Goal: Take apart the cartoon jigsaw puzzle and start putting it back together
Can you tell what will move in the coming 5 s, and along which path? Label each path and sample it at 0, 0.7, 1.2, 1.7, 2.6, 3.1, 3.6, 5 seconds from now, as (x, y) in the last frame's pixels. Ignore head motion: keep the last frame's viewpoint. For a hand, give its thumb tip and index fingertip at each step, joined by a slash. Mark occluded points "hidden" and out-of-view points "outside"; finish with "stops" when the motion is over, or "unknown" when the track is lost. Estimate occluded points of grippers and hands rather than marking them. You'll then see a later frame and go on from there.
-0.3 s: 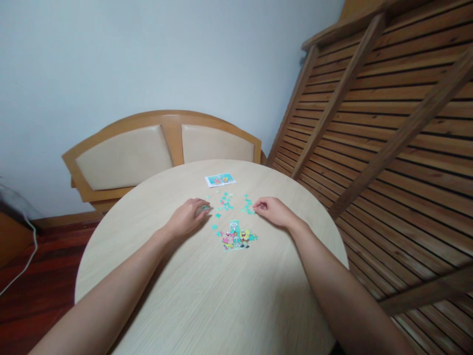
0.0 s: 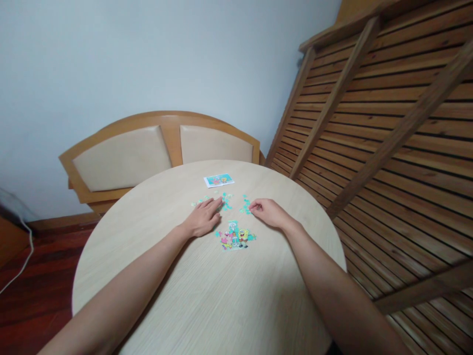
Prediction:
teal and pink jigsaw piece: hidden (208, 213) (215, 215) (222, 220) (224, 228) (225, 229) (225, 231) hidden
left hand: (219, 215)/(222, 202) (206, 217)/(210, 220) (214, 220)/(214, 218) (222, 224)/(225, 215) (224, 230)/(228, 221) (228, 231)/(228, 220) (225, 230)/(228, 222) (214, 233)/(214, 232)
right hand: (253, 211)/(249, 211) (249, 215)/(245, 215) (242, 219)/(239, 220) (235, 234)/(229, 229) (234, 235)/(228, 232) (234, 235)/(228, 232) (234, 235)/(227, 232) (231, 238)/(223, 237)

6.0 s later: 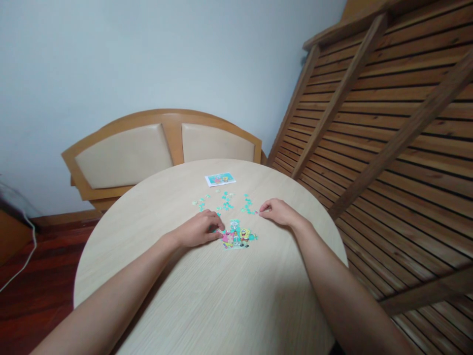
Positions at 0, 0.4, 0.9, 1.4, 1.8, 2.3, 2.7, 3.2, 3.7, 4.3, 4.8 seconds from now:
pink jigsaw piece: (262, 213) (260, 214) (244, 217) (234, 228) (233, 230) (229, 232) (228, 235) stops
right hand: (260, 215)/(260, 214) (261, 215)/(259, 213) (247, 217)/(245, 218) (235, 231)/(234, 230) (235, 232)/(233, 231) (232, 233)/(229, 235) (231, 237)/(227, 237) (229, 240)/(229, 240) (246, 217)/(244, 218) (255, 214)/(253, 212) (258, 216)/(255, 214)

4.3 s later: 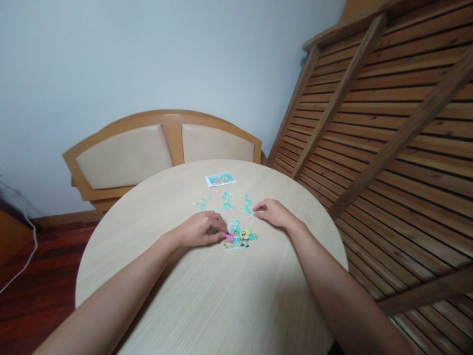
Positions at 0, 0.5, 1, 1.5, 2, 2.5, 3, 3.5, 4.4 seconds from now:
pink and teal jigsaw piece: (255, 212) (256, 213) (255, 213) (256, 214) (256, 214) (255, 215) (232, 220) (232, 226) (231, 227)
left hand: (225, 238)/(228, 239) (224, 239)/(229, 237) (225, 240)/(230, 237) (225, 241)/(230, 238) (225, 241)/(231, 238) (226, 241)/(230, 238) (233, 223)/(234, 224) (229, 227)/(233, 228) (227, 226)/(231, 226)
right hand: (255, 214)/(252, 212) (257, 216)/(255, 214) (256, 215)/(254, 213) (257, 215)/(256, 215) (256, 216)/(257, 215) (254, 218)/(254, 215) (230, 223)/(232, 222) (237, 234)/(235, 229) (237, 234)/(232, 229)

